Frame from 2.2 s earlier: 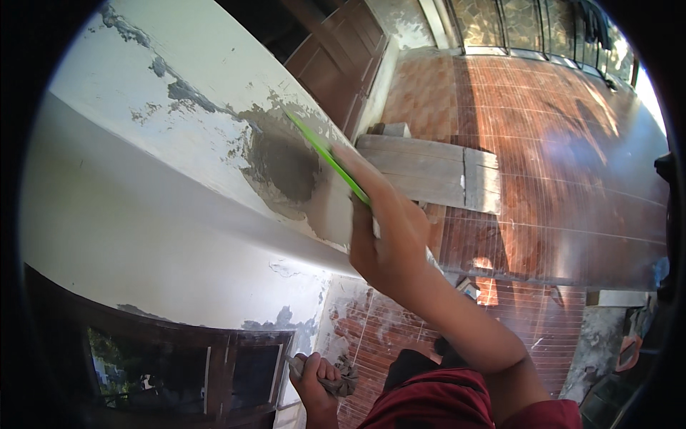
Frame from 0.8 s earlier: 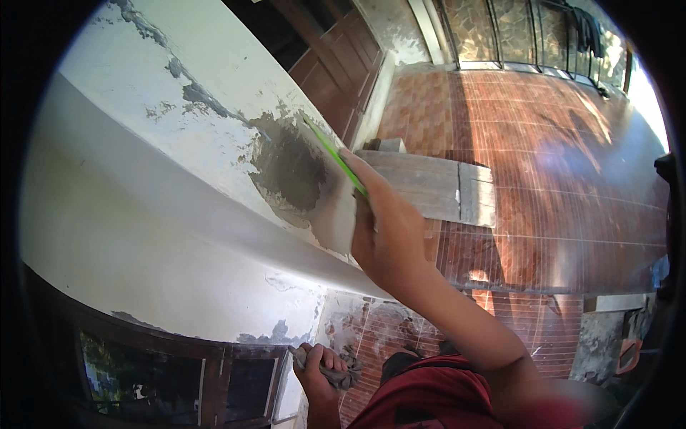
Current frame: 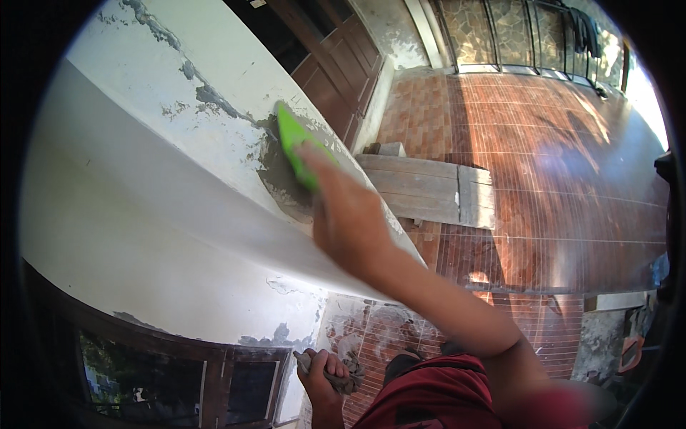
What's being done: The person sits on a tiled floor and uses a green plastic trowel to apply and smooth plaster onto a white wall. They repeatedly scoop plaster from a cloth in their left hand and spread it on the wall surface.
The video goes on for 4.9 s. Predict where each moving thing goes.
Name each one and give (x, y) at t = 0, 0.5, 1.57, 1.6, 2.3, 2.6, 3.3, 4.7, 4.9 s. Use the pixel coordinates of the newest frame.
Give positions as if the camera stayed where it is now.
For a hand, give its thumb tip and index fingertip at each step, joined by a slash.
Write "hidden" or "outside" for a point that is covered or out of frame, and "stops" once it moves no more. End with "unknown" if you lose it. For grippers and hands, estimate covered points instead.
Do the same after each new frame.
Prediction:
green plastic trowel: (301, 147) (335, 151) (314, 158) (303, 164) (301, 162) (299, 232) (386, 251) (419, 285) (419, 290)
gray cloth bundle of plaster: (332, 373) (335, 369) (329, 376) (328, 375) (323, 371) (334, 369) (350, 380) (345, 372) (350, 366)
left hand: (324, 352)/(316, 357) (326, 347)/(320, 347) (322, 360)/(315, 366) (320, 359)/(313, 365) (320, 354)/(312, 361) (331, 352)/(322, 359) (345, 355)/(341, 365) (379, 380)/(351, 351) (377, 373)/(354, 347)
right hand: (324, 189)/(303, 151) (355, 200)/(341, 156) (338, 189)/(325, 149) (324, 200)/(310, 163) (321, 203)/(297, 166) (339, 262)/(318, 236) (398, 284)/(408, 246) (443, 289)/(443, 262) (445, 292)/(445, 265)

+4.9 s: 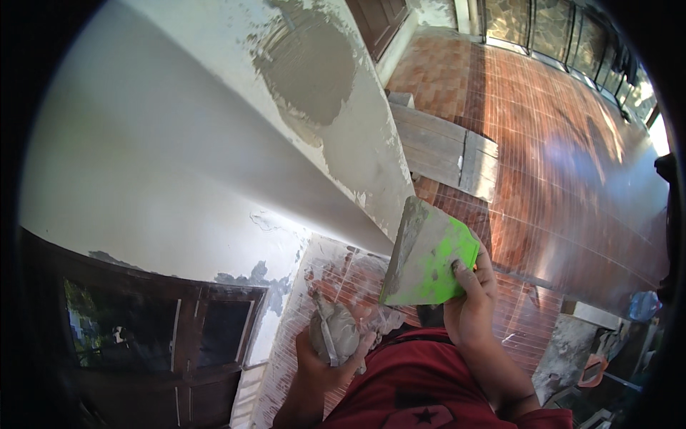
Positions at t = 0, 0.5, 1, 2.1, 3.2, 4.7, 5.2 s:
green plastic trowel: (428, 254) (416, 278) (409, 301) (394, 315) (403, 303) (396, 9) (425, 1)
gray cloth bundle of plaster: (337, 331) (349, 340) (350, 373) (326, 353) (307, 327) (300, 322) (293, 327)
left hand: (365, 343)/(344, 311) (362, 351)/(358, 323) (361, 379)/(362, 368) (341, 353)/(338, 345) (292, 324)/(309, 324) (307, 310)/(311, 325) (295, 314)/(296, 328)
right hand: (458, 263)/(461, 231) (450, 271)/(447, 233) (436, 285)/(432, 252) (416, 300)/(412, 268) (426, 290)/(417, 266) outside outside

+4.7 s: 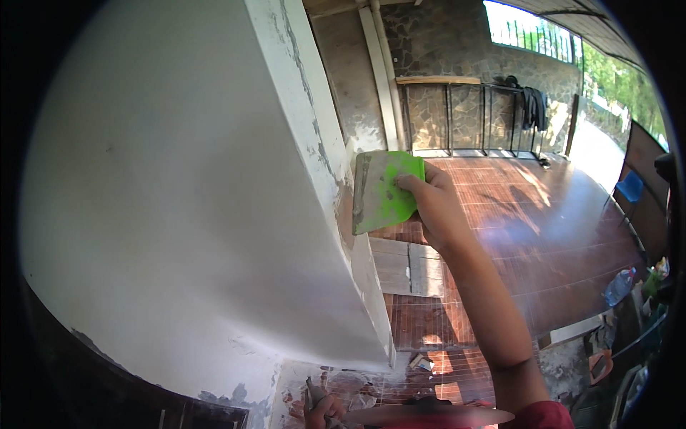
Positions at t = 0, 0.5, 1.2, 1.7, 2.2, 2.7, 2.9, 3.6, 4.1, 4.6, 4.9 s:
green plastic trowel: (386, 189) (397, 182) (373, 160) (330, 200) (387, 174) (331, 208) (370, 191) (365, 190) (339, 235) (337, 203) (366, 192)
gray cloth bundle of plaster: (320, 403) (317, 407) (323, 409) (321, 412) (322, 407) (319, 398) (327, 388) (342, 384) (343, 385) (350, 387) (354, 386)
left hand: (325, 392)/(330, 404) (317, 395)/(319, 408) (320, 395)/(320, 408) (322, 399)/(319, 410) (321, 398)/(318, 411) (313, 384)/(310, 396) (324, 372)/(322, 380) (338, 369)/(336, 377) (344, 372)/(341, 379) (345, 371)/(343, 379) (350, 370)/(349, 379)
right hand: (400, 179)/(391, 166) (407, 168)/(414, 136) (387, 162)/(393, 142) (343, 238)/(342, 205) (397, 181)/(404, 156) (335, 248)/(329, 207) (378, 225)/(380, 188) (375, 224)/(371, 191) (349, 266)/(339, 237) (341, 243)/(334, 203) (378, 229)/(376, 192)

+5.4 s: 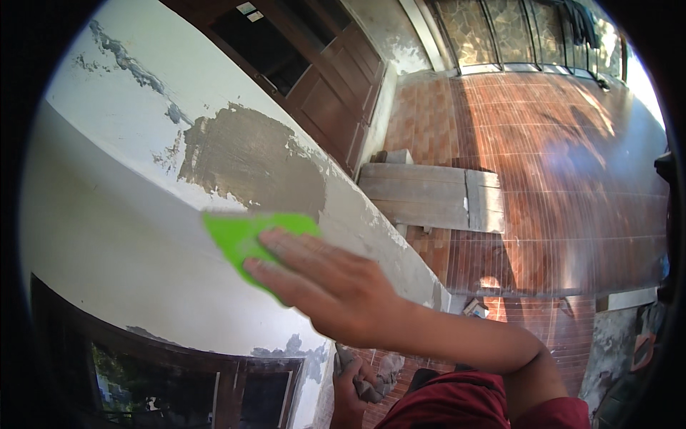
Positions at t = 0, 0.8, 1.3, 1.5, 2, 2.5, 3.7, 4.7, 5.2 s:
green plastic trowel: (260, 247) (226, 128) (241, 148) (223, 207) (233, 219) (326, 208) (251, 135) (251, 127) (269, 131)
gray cloth bundle of plaster: (361, 378) (357, 371) (359, 375) (359, 378) (383, 393) (379, 384) (341, 372) (337, 375) (342, 372)
left hand: (359, 360)/(357, 366) (356, 357)/(352, 367) (356, 358)/(354, 370) (353, 359)/(355, 368) (390, 387)/(392, 391) (387, 382)/(386, 385) (348, 368)/(349, 364) stops
right hand: (292, 270)/(252, 246) (265, 186)/(227, 136) (282, 210)/(234, 161) (261, 246)/(207, 216) (275, 245)/(230, 212) (367, 195)/(355, 159) (279, 167)/(238, 105) (272, 152)/(259, 114) (287, 150)/(274, 108)

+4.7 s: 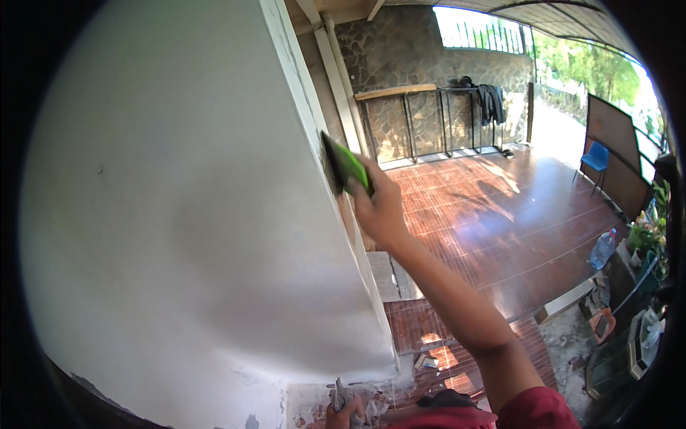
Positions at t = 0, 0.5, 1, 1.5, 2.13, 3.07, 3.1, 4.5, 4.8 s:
green plastic trowel: (346, 165) (364, 169) (387, 205) (334, 213) (334, 204) (347, 155) (344, 158) (350, 196) (346, 188)
gray cloth bundle of plaster: (349, 405) (351, 403) (351, 394) (364, 397) (371, 387) (375, 377) (376, 377) (384, 375) (383, 378)
left hand: (355, 397)/(352, 393) (351, 397)/(350, 396) (351, 385)/(348, 389) (354, 380)/(355, 388) (360, 372)/(363, 380) (370, 363)/(370, 368) (370, 363)/(370, 368) (378, 363)/(382, 370) (377, 364)/(380, 370)
right hand: (357, 182)/(355, 159) (372, 180)/(371, 158) (385, 219)/(387, 188) (341, 252)/(335, 211) (337, 249)/(334, 206) (347, 194)/(346, 158) (341, 195)/(340, 159) (364, 232)/(364, 197) (350, 220)/(347, 189)

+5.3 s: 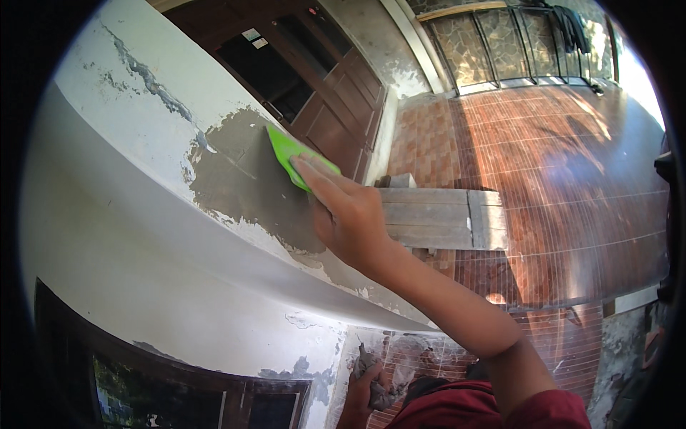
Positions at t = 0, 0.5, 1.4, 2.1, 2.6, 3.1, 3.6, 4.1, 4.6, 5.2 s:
green plastic trowel: (296, 160) (286, 220) (272, 180) (258, 225) (280, 146) (281, 214) (234, 289) (214, 230) (315, 164) (227, 208)
left hand: (377, 366)/(378, 370) (379, 365)/(379, 370) (379, 368)/(380, 373) (378, 366)/(380, 368) (375, 366)/(375, 371) (379, 351)/(383, 358) (377, 367)/(377, 371) stops
right hand: (317, 205)/(290, 174) (311, 266)/(285, 235) (285, 226)/(262, 187) (266, 262)/(247, 240) (307, 173)/(283, 146) (308, 249)/(288, 222) (266, 321)/(232, 296) (235, 280)/(192, 257) (342, 146)/(336, 127) (245, 250)/(208, 225)

